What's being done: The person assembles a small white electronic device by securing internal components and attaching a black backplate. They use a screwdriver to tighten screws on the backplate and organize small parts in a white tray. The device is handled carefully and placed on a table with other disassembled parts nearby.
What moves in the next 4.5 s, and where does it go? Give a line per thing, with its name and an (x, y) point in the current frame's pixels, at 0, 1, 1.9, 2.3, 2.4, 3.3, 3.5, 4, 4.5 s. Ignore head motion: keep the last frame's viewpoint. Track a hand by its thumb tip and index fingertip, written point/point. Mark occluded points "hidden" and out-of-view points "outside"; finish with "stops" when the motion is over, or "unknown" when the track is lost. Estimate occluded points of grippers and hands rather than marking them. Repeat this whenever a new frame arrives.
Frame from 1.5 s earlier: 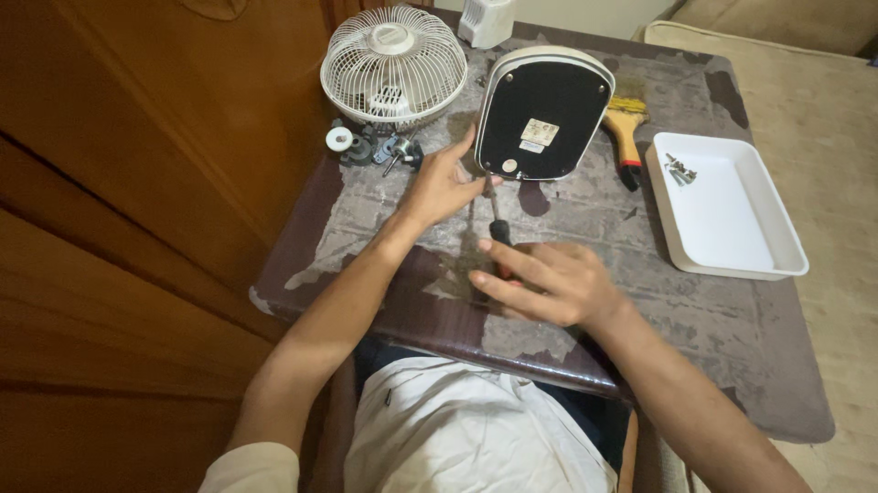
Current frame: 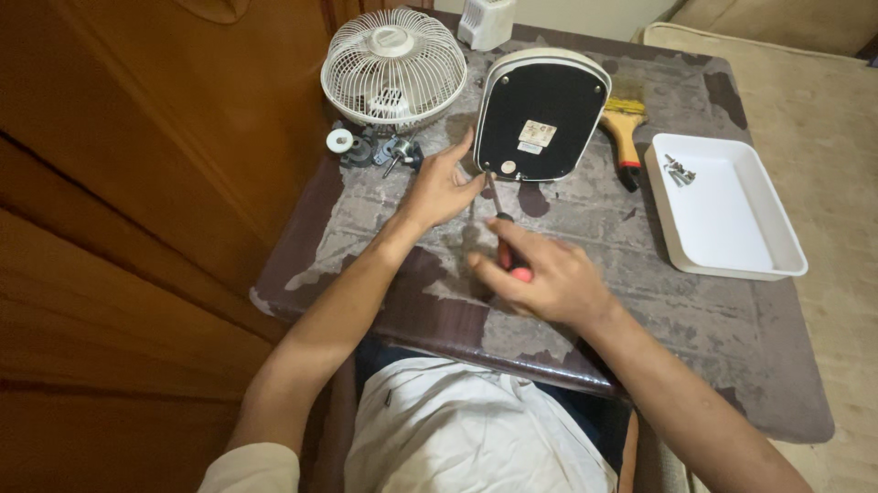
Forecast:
right hand: (499, 269)/(474, 254) (494, 271)/(484, 246) (486, 266)/(485, 232) (500, 269)/(470, 257) (495, 275)/(470, 258) (502, 255)/(462, 256) (506, 269)/(476, 252) (511, 265)/(478, 248) (512, 256)/(491, 238)

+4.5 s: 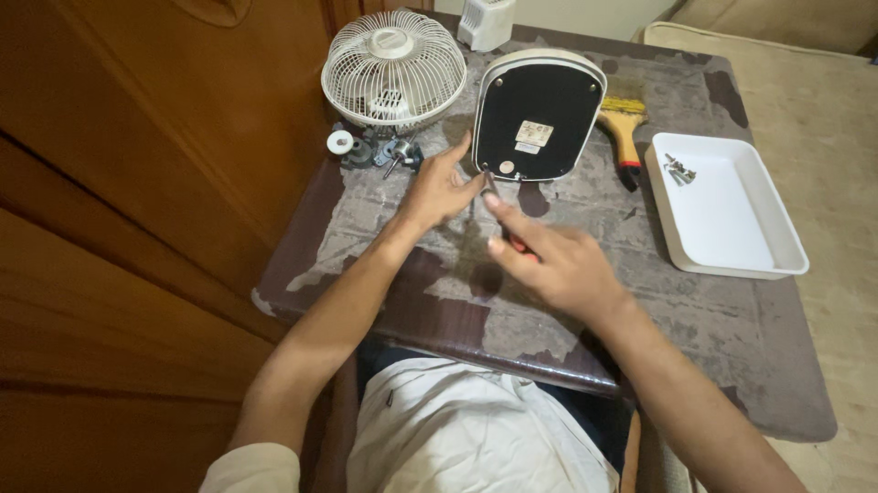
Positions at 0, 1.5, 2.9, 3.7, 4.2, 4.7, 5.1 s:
red and black screwdriver: (506, 222) (493, 230) (500, 226) (532, 223) (656, 192) (639, 173) (615, 202)
right hand: (509, 255)/(487, 237) (491, 280)/(479, 247) (505, 275)/(492, 259) (540, 225)/(554, 228) (699, 169)/(698, 173) (633, 160)/(654, 146) (602, 203)/(609, 186)

